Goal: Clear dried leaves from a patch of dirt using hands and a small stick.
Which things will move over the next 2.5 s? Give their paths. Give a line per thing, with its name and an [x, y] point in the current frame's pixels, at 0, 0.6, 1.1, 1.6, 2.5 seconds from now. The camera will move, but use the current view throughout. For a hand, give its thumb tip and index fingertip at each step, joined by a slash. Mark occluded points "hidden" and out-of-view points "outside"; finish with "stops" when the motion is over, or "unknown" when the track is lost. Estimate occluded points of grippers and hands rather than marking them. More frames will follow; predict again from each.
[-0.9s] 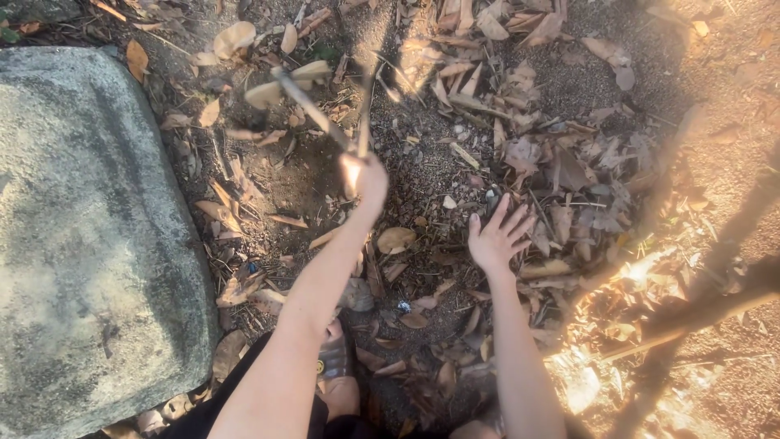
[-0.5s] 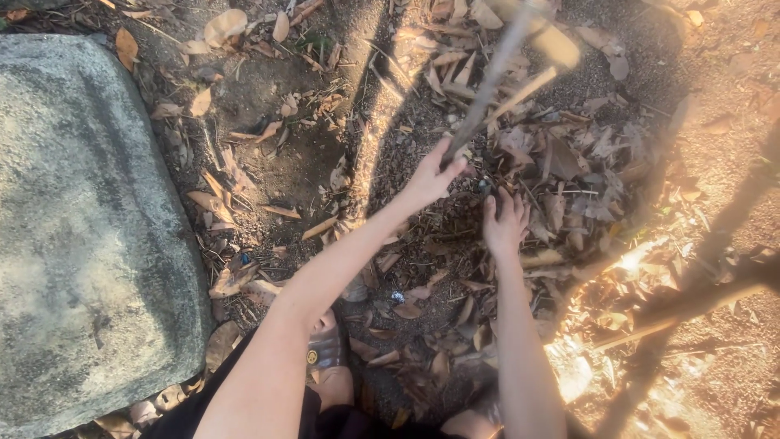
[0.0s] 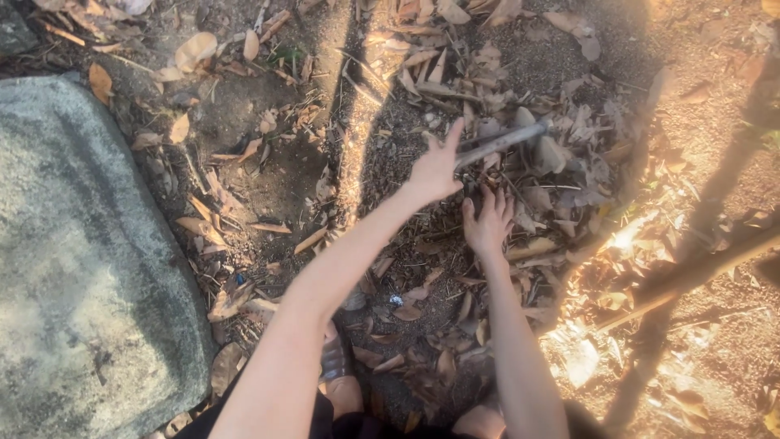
small wooden hand rake: [509, 139] [527, 88] [565, 115] [477, 112] [487, 120]
pile of dried leaves: [542, 152] [542, 152] [542, 152] [522, 143] [515, 151]
left hand: [454, 183]/[460, 122] [454, 129]/[458, 119] [505, 138]/[499, 132] [432, 121]/[424, 114] [439, 132]/[434, 125]
right hand: [466, 200]/[486, 183] [470, 201]/[487, 184] [470, 206]/[490, 188] [476, 212]/[490, 190] [476, 221]/[469, 221]

